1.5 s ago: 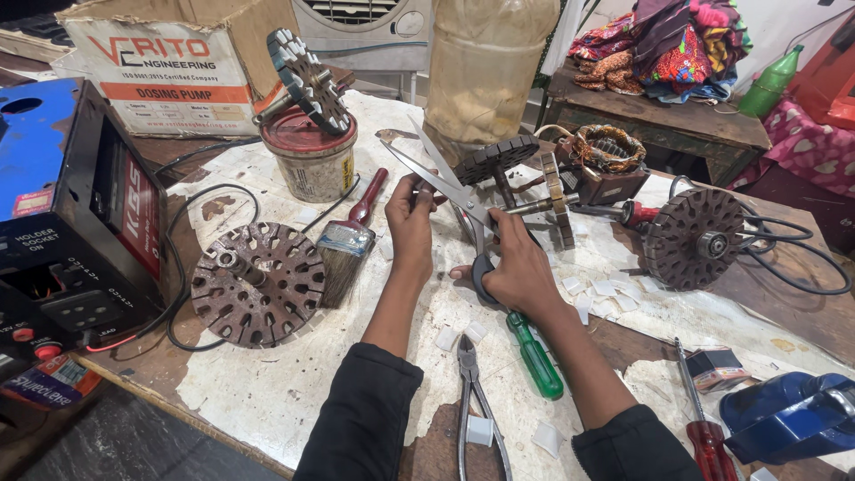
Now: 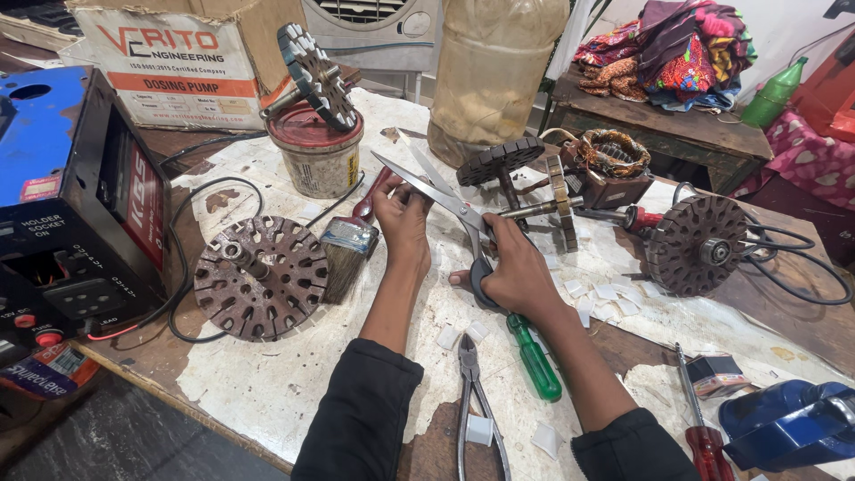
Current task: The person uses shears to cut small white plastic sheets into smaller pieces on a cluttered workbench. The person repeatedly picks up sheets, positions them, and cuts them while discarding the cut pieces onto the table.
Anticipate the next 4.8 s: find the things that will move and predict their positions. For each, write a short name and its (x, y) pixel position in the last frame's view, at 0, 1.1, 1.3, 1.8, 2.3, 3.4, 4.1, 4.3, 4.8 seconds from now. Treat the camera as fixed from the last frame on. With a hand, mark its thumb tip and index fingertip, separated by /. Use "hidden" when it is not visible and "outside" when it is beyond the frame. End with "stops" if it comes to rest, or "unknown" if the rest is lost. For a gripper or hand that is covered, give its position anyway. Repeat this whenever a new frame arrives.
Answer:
large metal shears with black handles: (466, 211) (465, 229) (465, 232) (472, 234) (469, 231) (460, 224) (454, 218) stops
small white plastic sheet: (405, 186) (414, 180) (422, 179) (433, 185) (434, 187) (426, 178) (420, 174) (422, 176) (425, 180)
left hand: (421, 188)/(401, 179) (412, 185)/(411, 178) (417, 179)/(418, 170) (424, 182)/(423, 177) (428, 183)/(428, 178) (420, 182)/(426, 180) (419, 187)/(422, 180) (418, 190)/(421, 181) (424, 185)/(425, 174)
right hand: (448, 282)/(488, 216) (449, 280)/(478, 235) (445, 270)/(467, 238) (457, 262)/(466, 262) (458, 265)/(464, 253) (454, 278)/(469, 243) (446, 277)/(473, 236) (463, 273)/(475, 232) (465, 271)/(478, 230)

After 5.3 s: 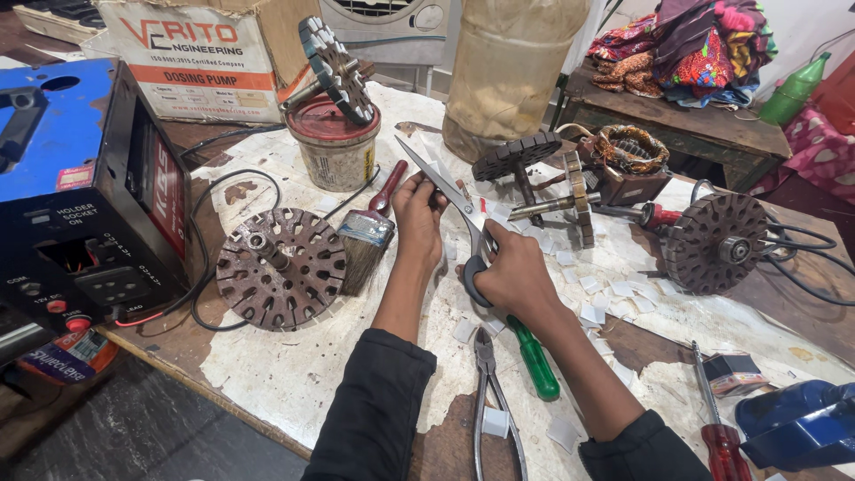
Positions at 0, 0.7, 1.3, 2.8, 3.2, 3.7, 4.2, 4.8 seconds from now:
left hand: (431, 179)/(436, 170) (431, 183)/(438, 182) (432, 181)/(437, 180) (436, 176)/(442, 175) (438, 177)/(443, 175) (429, 177)/(431, 175) (425, 176)/(420, 159) (428, 179)/(426, 162)
right hand: (470, 269)/(488, 225) (493, 268)/(492, 222) (493, 269)/(490, 220) (463, 274)/(491, 229) (468, 274)/(487, 228) (446, 278)/(482, 234) (441, 280)/(488, 228) (436, 279)/(485, 226)

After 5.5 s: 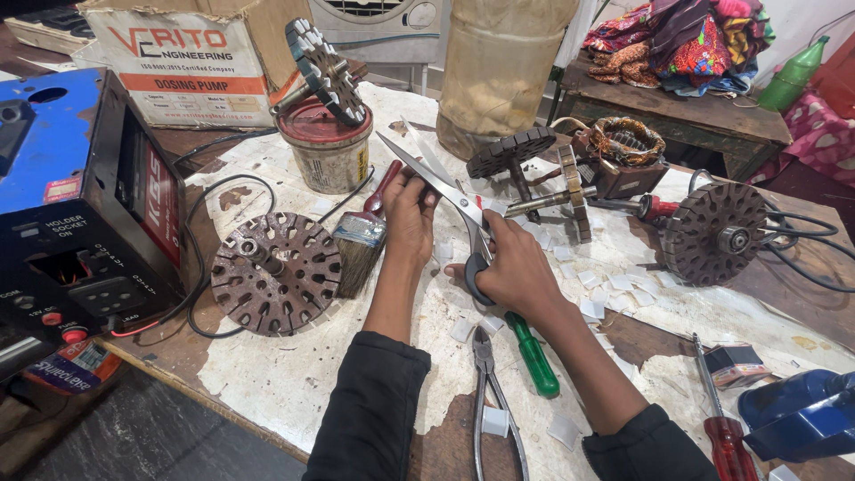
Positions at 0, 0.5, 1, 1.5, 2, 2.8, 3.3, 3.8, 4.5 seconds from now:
small white plastic sheet: (419, 163) (421, 163) (422, 166) (423, 167) (425, 173) (428, 170) (426, 160) (444, 173) (446, 196)
left hand: (425, 176)/(423, 171) (423, 174)/(422, 167) (423, 175)/(421, 177) (422, 179)/(422, 175) (422, 184)/(432, 171) (420, 166)/(425, 173) (410, 164)/(420, 158) (439, 175)/(445, 163) (444, 182)/(446, 183)
right hand: (447, 275)/(488, 210) (443, 279)/(487, 212) (442, 280)/(484, 215) (441, 284)/(494, 211) (446, 285)/(494, 202) (453, 278)/(494, 206) (445, 276)/(488, 206) (444, 267)/(489, 201) (464, 259)/(487, 207)

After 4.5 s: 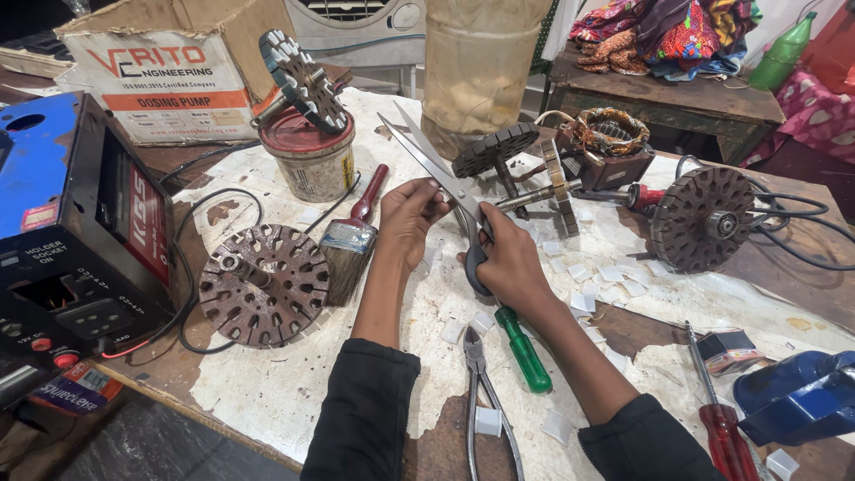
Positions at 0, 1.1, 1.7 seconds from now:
large metal shears with black handles: (465, 198) (511, 169) (477, 203)
small white plastic sheet: (438, 196) (479, 213) hidden
left hand: (434, 183)/(437, 183) (470, 218)/(485, 199) (477, 209)/(480, 214)
right hand: (458, 258)/(479, 205) (476, 233)/(508, 186) (492, 248)/(497, 198)

